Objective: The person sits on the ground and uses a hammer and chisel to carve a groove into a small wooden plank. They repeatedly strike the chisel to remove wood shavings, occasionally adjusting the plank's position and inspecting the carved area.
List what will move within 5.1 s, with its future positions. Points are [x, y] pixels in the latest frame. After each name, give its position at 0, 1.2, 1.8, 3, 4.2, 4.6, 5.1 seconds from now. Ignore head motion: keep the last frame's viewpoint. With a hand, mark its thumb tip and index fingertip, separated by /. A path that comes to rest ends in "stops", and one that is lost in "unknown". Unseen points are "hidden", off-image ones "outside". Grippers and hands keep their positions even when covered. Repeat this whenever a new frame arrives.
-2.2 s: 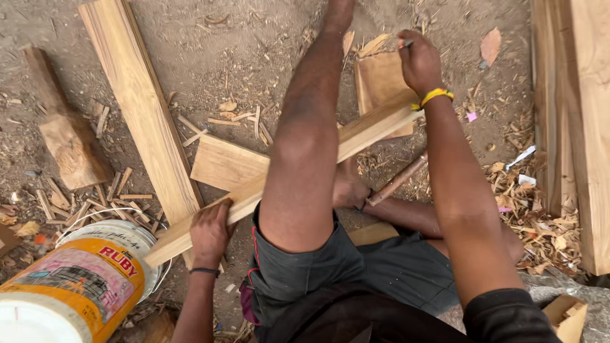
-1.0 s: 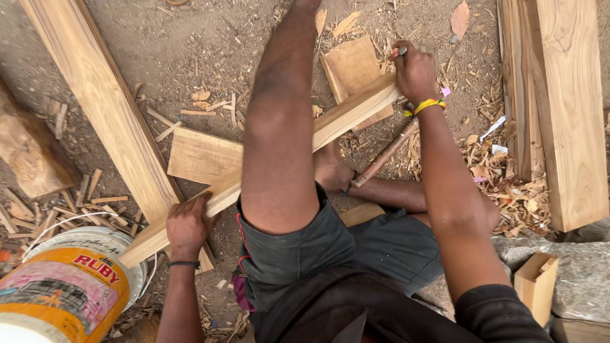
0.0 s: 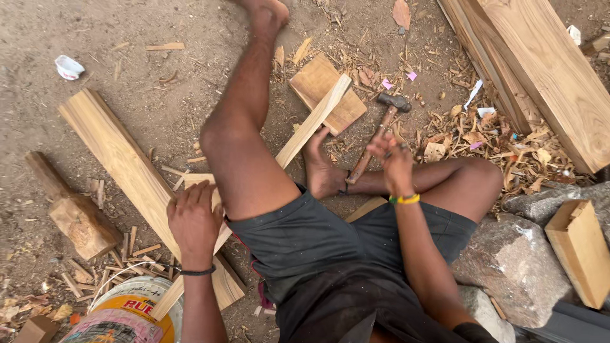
metal chisel: [396, 150] [364, 159] [343, 156] [330, 109] [347, 108] [326, 96] [333, 102]
steel hammer with wooden handle: [376, 136] [376, 136] [376, 136] [397, 145] [400, 144] [393, 142] [401, 145]
left hand: [217, 205]/[211, 184] [361, 165]/[362, 154] [344, 158]/[351, 149] [330, 117]/[327, 116] [356, 113]/[351, 104] [334, 98]/[333, 92] [338, 105]/[339, 100]
right hand: [393, 137]/[385, 136] [362, 158]/[358, 142] [377, 150]/[377, 148] [382, 145]/[376, 146] [386, 143]/[383, 149] [384, 139]/[380, 145] [389, 150]/[390, 151]

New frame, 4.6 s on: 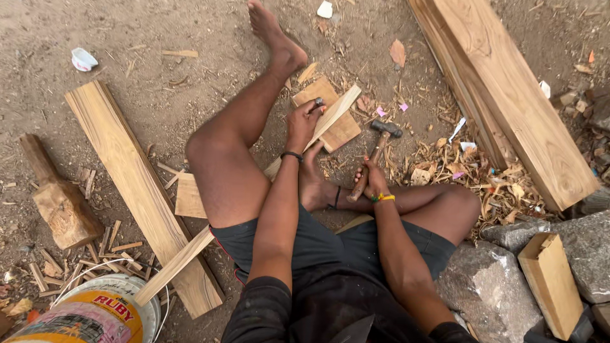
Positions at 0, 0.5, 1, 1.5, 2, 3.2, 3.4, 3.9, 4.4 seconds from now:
metal chisel: [315, 106] [322, 112] [325, 112] [330, 114] [327, 115] [334, 114] [333, 116] [325, 110] [331, 112]
steel hammer with wooden handle: [374, 158] [380, 161] [431, 146] [405, 130] [418, 125] [497, 142] [427, 128] [401, 131] [457, 142]
left hand: [323, 108]/[323, 103] [325, 116]/[327, 110] [324, 115]/[325, 109] [330, 117]/[331, 110] [328, 118]/[329, 111] [336, 119]/[336, 113] [334, 120]/[335, 114] [325, 113]/[327, 107] [332, 115]/[333, 108]
right hand: [365, 154]/[361, 160] [369, 165]/[370, 167] [402, 175]/[413, 175] [381, 158]/[402, 144] [391, 162]/[403, 159] [423, 160]/[443, 153] [391, 157]/[407, 153] [377, 168]/[391, 166] [401, 157]/[417, 151]

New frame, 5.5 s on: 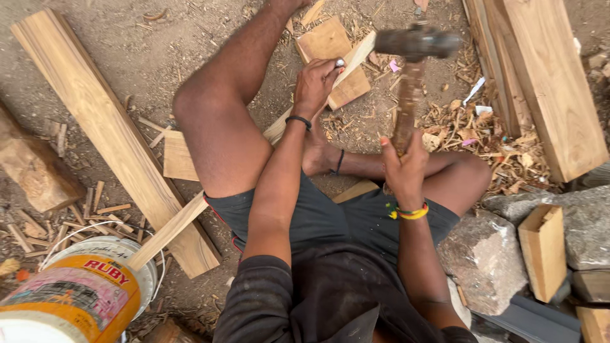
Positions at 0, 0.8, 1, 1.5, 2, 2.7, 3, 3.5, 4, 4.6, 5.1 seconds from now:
steel hammer with wooden handle: [408, 100] [387, 106] [438, 110] [536, 151] [389, 114] [553, 178] [392, 95] [477, 102] [376, 99] [554, 148] [390, 109]
left hand: [339, 69]/[339, 61] [340, 73]/[342, 62] [343, 76]/[344, 68] [346, 76]/[346, 70] [346, 71]/[346, 63] [342, 65]/[343, 58] [344, 67]/[345, 60] [345, 69]/[346, 61] [344, 74]/[347, 65] stops
right hand: [383, 136]/[398, 134] [383, 143]/[396, 132] [400, 144]/[413, 139] [448, 155]/[465, 151] [381, 151]/[392, 144] [480, 158]/[508, 149] [385, 127]/[403, 119] [418, 135]/[434, 130] [377, 131]/[390, 128] [461, 141]/[475, 138] [381, 150]/[391, 144]

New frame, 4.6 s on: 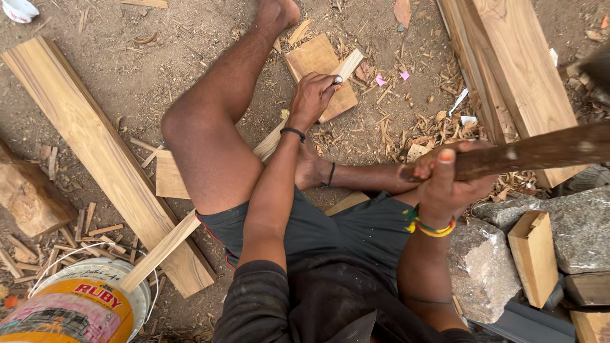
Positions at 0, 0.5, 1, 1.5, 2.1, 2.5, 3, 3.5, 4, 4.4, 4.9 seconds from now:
metal chisel: [335, 82] [338, 79] [329, 66] [334, 72] [336, 73] [336, 73] [338, 76] [339, 82] [336, 83] [335, 84] [334, 75]
steel hammer with wooden handle: [534, 152] [379, 119] [426, 136] [449, 116] [455, 107] [398, 103] [484, 108] [397, 116] [482, 109] [378, 121] [538, 103]
left hand: [335, 88]/[337, 82] [336, 89]/[339, 79] [333, 71]/[332, 65] [334, 76]/[335, 69] [337, 76]/[339, 67] [337, 78]/[339, 69] [338, 82]/[339, 74] [337, 87]/[340, 78] [337, 89]/[339, 82] [335, 86]/[338, 78] [335, 81]/[337, 72]
right hand: [445, 149]/[459, 145] [372, 159]/[382, 153] [389, 147]/[396, 145] [415, 130]/[430, 122] [413, 120]/[444, 98] [381, 123]/[387, 121] [435, 127]/[452, 104] [382, 136]/[389, 136] [435, 130]/[445, 114] [373, 139]/[383, 137] [477, 117]/[480, 111]

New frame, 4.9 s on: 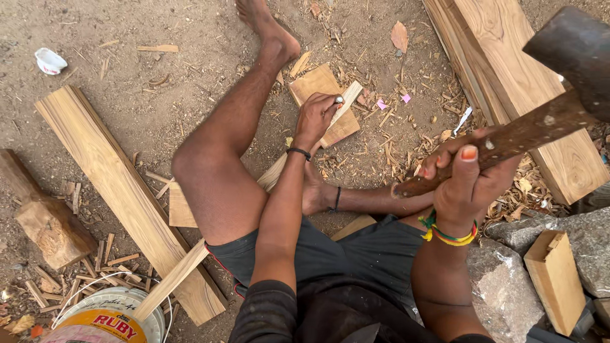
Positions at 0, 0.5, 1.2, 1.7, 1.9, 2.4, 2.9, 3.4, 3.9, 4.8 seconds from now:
steel hammer with wooden handle: [529, 131] [364, 140] [520, 143] [458, 130] [378, 129] [493, 128] [374, 129] [491, 134] [369, 132] [397, 136]
right hand: [469, 145]/[474, 138] [363, 158]/[375, 155] [471, 155]/[479, 147] [422, 142]/[438, 128] [377, 146]/[389, 134] [453, 144]/[457, 136] [379, 147]/[390, 142] [451, 150]/[456, 144] [374, 149]/[388, 144] [382, 149]/[399, 145]

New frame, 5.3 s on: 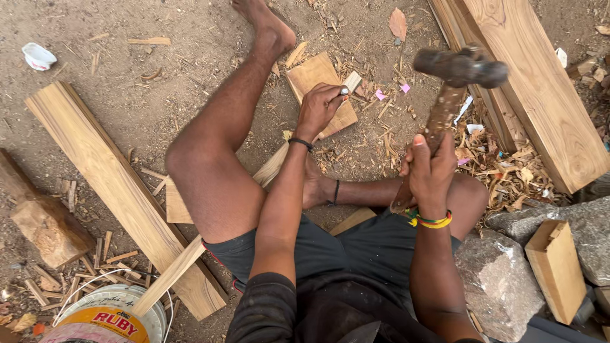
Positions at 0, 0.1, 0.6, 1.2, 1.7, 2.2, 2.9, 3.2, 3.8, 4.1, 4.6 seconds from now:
metal chisel: [342, 92] [342, 94] [348, 91] [336, 79] [341, 80] [342, 88] [340, 86] [342, 88] [341, 87] [346, 91] [344, 93]
steel hammer with wooden handle: [439, 118] [456, 118] [415, 120] [411, 142] [389, 175] [539, 149] [436, 113] [530, 138] [411, 127] [541, 150] [379, 134]
left hand: [344, 98]/[345, 90] [345, 99]/[345, 92] [347, 98]/[349, 89] [339, 83]/[339, 78] [345, 83]/[343, 77] [344, 92]/[344, 84] [343, 92]/[344, 86] [344, 92]/[345, 85] [346, 92]/[346, 85] [347, 96]/[348, 90] [342, 96]/[346, 90]
right hand: [417, 135]/[420, 139] [431, 137]/[432, 139] [394, 136]/[405, 133] [392, 159]/[399, 149] [374, 190]/[377, 187] [470, 143]/[500, 137] [407, 150]/[421, 145] [471, 140]/[486, 140] [394, 157]/[409, 154] [479, 148]/[493, 147] [383, 158]/[395, 151]

